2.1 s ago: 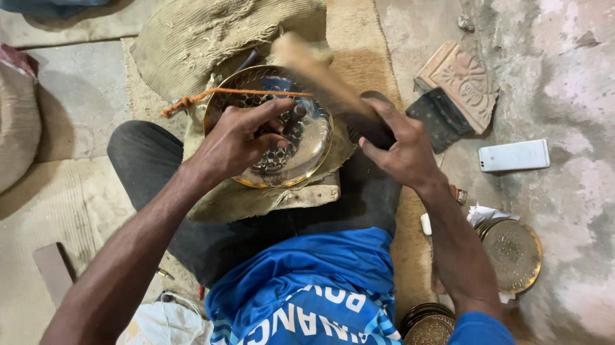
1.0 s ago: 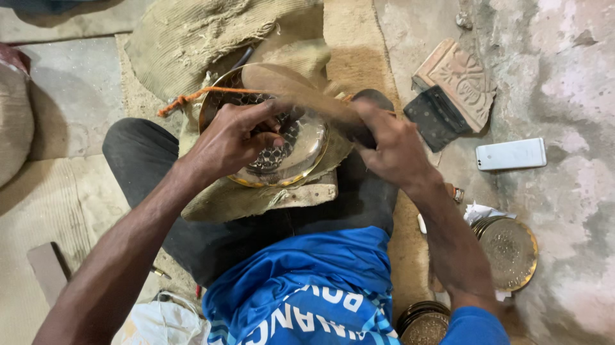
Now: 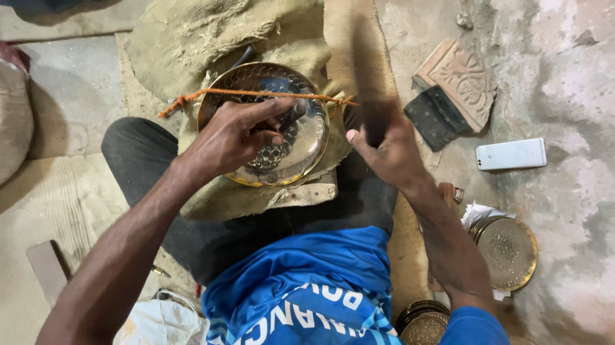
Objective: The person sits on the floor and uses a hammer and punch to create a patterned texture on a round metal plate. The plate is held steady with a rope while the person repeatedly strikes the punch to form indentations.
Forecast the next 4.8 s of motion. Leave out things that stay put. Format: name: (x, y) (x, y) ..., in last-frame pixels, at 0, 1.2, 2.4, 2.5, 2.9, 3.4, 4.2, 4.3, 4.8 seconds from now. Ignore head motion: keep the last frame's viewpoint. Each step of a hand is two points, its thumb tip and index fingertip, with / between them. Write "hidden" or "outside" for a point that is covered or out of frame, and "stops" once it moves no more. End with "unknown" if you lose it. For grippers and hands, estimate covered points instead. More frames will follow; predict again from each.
wooden mallet stick: (371, 81) (347, 84) (335, 56) (352, 70) (355, 73) (340, 68) (372, 160) (371, 176) (366, 182)
dark metal punch: (291, 117) (256, 120) (254, 121) (257, 129) (257, 127) (256, 125) (313, 139) stops
left hand: (282, 138)/(297, 100) (268, 137)/(255, 104) (267, 138)/(251, 107) (268, 137)/(252, 107) (268, 136)/(255, 108) (267, 133)/(251, 104) (292, 138)/(327, 127) (292, 138)/(329, 123) (297, 140)/(330, 121)
right hand: (357, 138)/(368, 109) (380, 101)/(379, 75) (374, 59)/(369, 41) (372, 63)/(367, 46) (369, 67)/(363, 56) (364, 71)/(362, 50) (359, 202)/(368, 181) (354, 217)/(357, 198) (362, 229)/(363, 214)

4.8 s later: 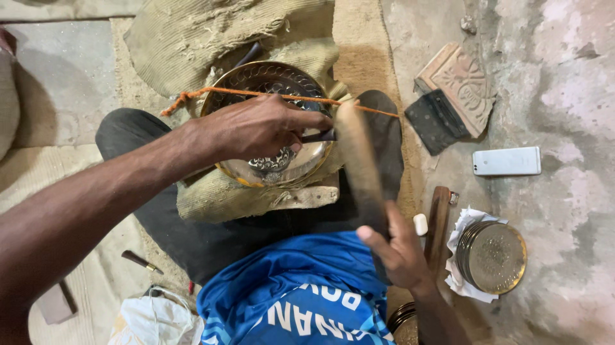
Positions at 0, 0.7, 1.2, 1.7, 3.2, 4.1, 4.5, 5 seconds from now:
wooden mallet stick: (365, 184) (400, 193) (394, 194) (406, 203) (361, 192) (400, 194) (378, 195) (383, 194)
left hand: (299, 140)/(333, 122) (299, 142)/(333, 126) (299, 141)/(331, 126) (305, 144)/(336, 136) (290, 147)/(326, 131) (291, 146)/(327, 132) (293, 146)/(328, 133) (290, 152)/(327, 137)
right hand: (360, 231)/(361, 216) (366, 230)/(367, 224) (374, 228)/(373, 225) (371, 235)/(366, 224) (359, 240)/(358, 221) (366, 232)/(364, 230) (359, 239)/(363, 230) (369, 238)/(371, 218)

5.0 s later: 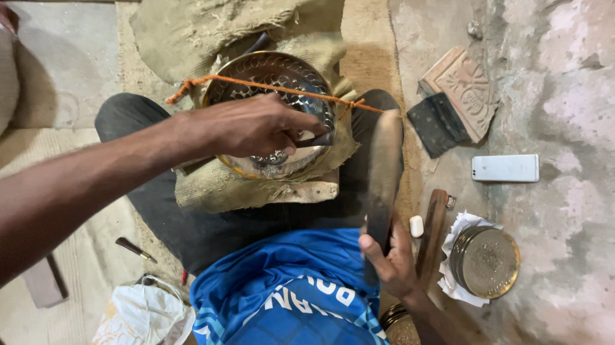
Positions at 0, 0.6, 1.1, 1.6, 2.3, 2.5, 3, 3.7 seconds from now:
wooden mallet stick: (381, 194) (362, 194) (371, 198) (374, 204) (370, 198) (377, 199) (398, 181) (373, 50)
dark metal punch: (312, 142) (311, 142) (309, 144) (308, 146) (310, 145) (310, 143) (283, 97) (268, 118)
left hand: (291, 146)/(329, 133) (290, 144)/(324, 132) (291, 151)/(324, 133) (286, 148)/(322, 137) (290, 148)/(321, 139) (291, 149)/(323, 136) (286, 119)/(306, 85) (260, 142)/(267, 101)
right hand: (366, 237)/(368, 217) (349, 242)/(352, 226) (359, 241)/(359, 231) (350, 242)/(351, 238) (358, 242)/(361, 226) (361, 241)/(364, 227) (376, 227)/(375, 209) (355, 106)/(367, 78)

